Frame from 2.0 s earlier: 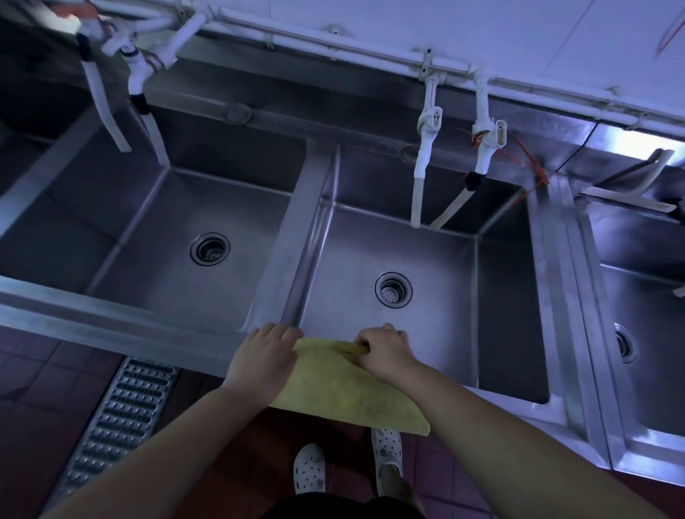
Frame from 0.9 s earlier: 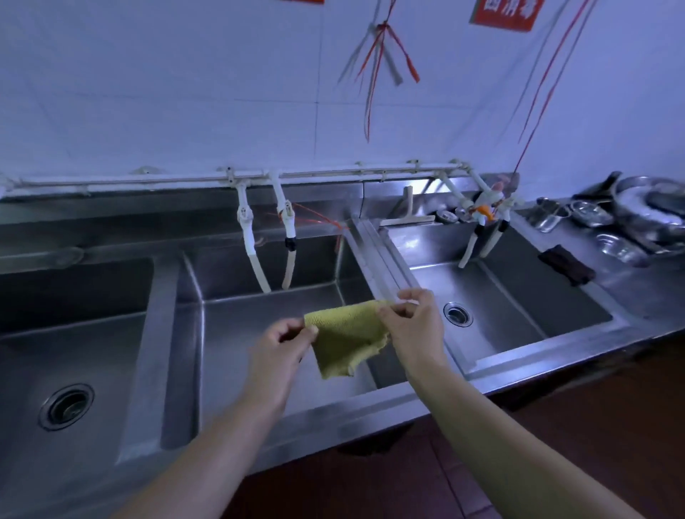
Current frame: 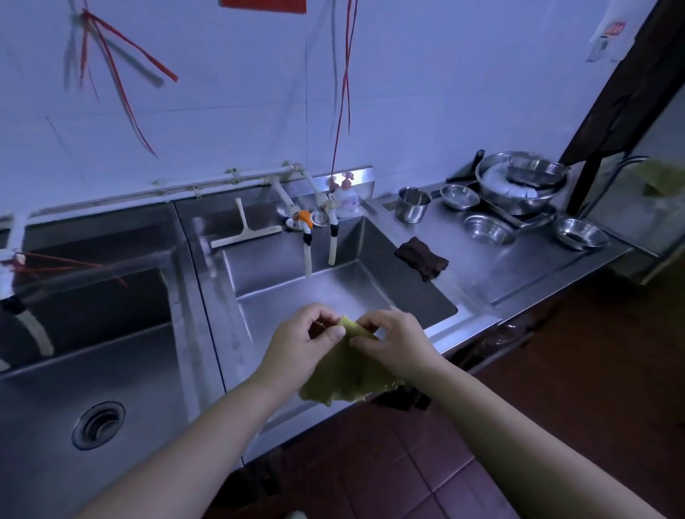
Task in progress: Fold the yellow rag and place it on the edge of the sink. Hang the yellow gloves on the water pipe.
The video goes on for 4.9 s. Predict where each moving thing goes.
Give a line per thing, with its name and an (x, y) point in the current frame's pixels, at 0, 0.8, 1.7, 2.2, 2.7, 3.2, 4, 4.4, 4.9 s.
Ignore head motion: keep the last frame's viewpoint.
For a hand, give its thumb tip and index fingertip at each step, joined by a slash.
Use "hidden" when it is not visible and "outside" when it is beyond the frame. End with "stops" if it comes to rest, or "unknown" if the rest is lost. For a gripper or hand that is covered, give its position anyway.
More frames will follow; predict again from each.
yellow rag: (345, 372) (401, 248) (384, 217) (387, 226) stops
left hand: (343, 328)/(339, 322) (383, 240)/(383, 238) (384, 222)/(385, 221) (385, 231)/(390, 227) (367, 235)/(367, 234) (245, 363)/(242, 362) outside unknown
right hand: (350, 338)/(352, 337) (415, 227)/(417, 228) (407, 211)/(400, 211) (411, 223)/(403, 221) (383, 232)/(376, 237) (277, 323)/(275, 330) outside unknown

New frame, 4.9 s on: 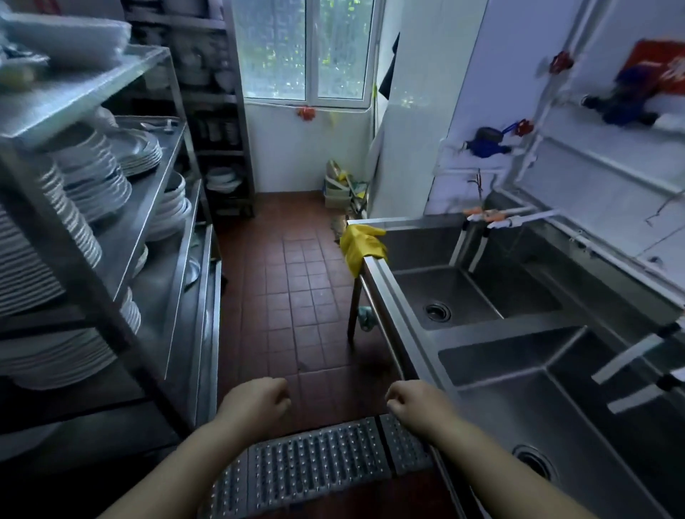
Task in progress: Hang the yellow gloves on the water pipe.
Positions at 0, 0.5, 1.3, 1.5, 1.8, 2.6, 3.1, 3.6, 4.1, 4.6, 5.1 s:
yellow rubber glove: (361, 241) (361, 241) (361, 241) (362, 241) (366, 248) (374, 250) (415, 306) (461, 464) outside outside hidden
yellow rubber glove: (364, 250) (364, 250) (364, 250) (360, 251) (356, 254) (382, 263) (399, 352) outside outside hidden hidden
left hand: (292, 388)/(293, 385) (328, 281)/(327, 283) (346, 214)/(349, 218) (350, 214)/(355, 214) (361, 216)/(360, 218) (392, 217)/(386, 218) (428, 266)/(415, 261) (512, 440)/(494, 423) outside unknown
right hand: (388, 392)/(382, 395) (401, 296)/(398, 302) (376, 237)/(374, 241) (370, 228)/(368, 231) (364, 224)/(372, 230) (396, 245)/(398, 240) (413, 327)/(415, 320) outside outside unknown

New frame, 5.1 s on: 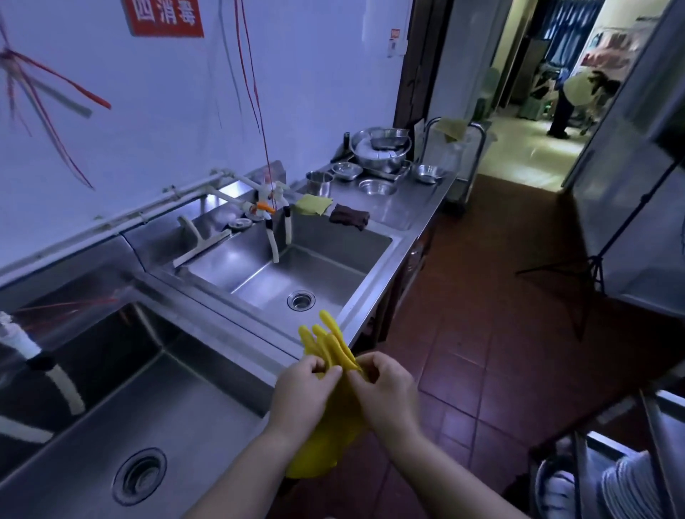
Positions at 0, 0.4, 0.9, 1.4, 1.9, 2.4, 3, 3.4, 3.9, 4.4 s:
yellow rubber glove: (317, 423) (361, 305) (363, 225) (360, 202) (368, 173) (356, 167) (333, 166) (321, 167) (283, 136) (286, 156)
yellow rubber glove: (342, 398) (378, 278) (369, 220) (368, 193) (374, 161) (359, 154) (337, 155) (325, 154) (290, 125) (292, 147)
left hand: (339, 363)/(330, 376) (377, 280)/(371, 291) (359, 221)/(356, 224) (356, 195)/(352, 196) (352, 195)/(347, 185) (353, 185)/(347, 176) (331, 180)/(304, 180) (310, 178)/(312, 175) (247, 125)/(250, 127) (264, 142)/(271, 139)
right hand: (350, 371)/(351, 366) (369, 300)/(367, 291) (372, 215)/(377, 190) (360, 179)/(343, 171) (353, 159)/(349, 152) (339, 142)/(335, 136) (324, 138)/(319, 132) (316, 124)/(312, 117) (301, 117)/(301, 110) (302, 148)/(303, 140)

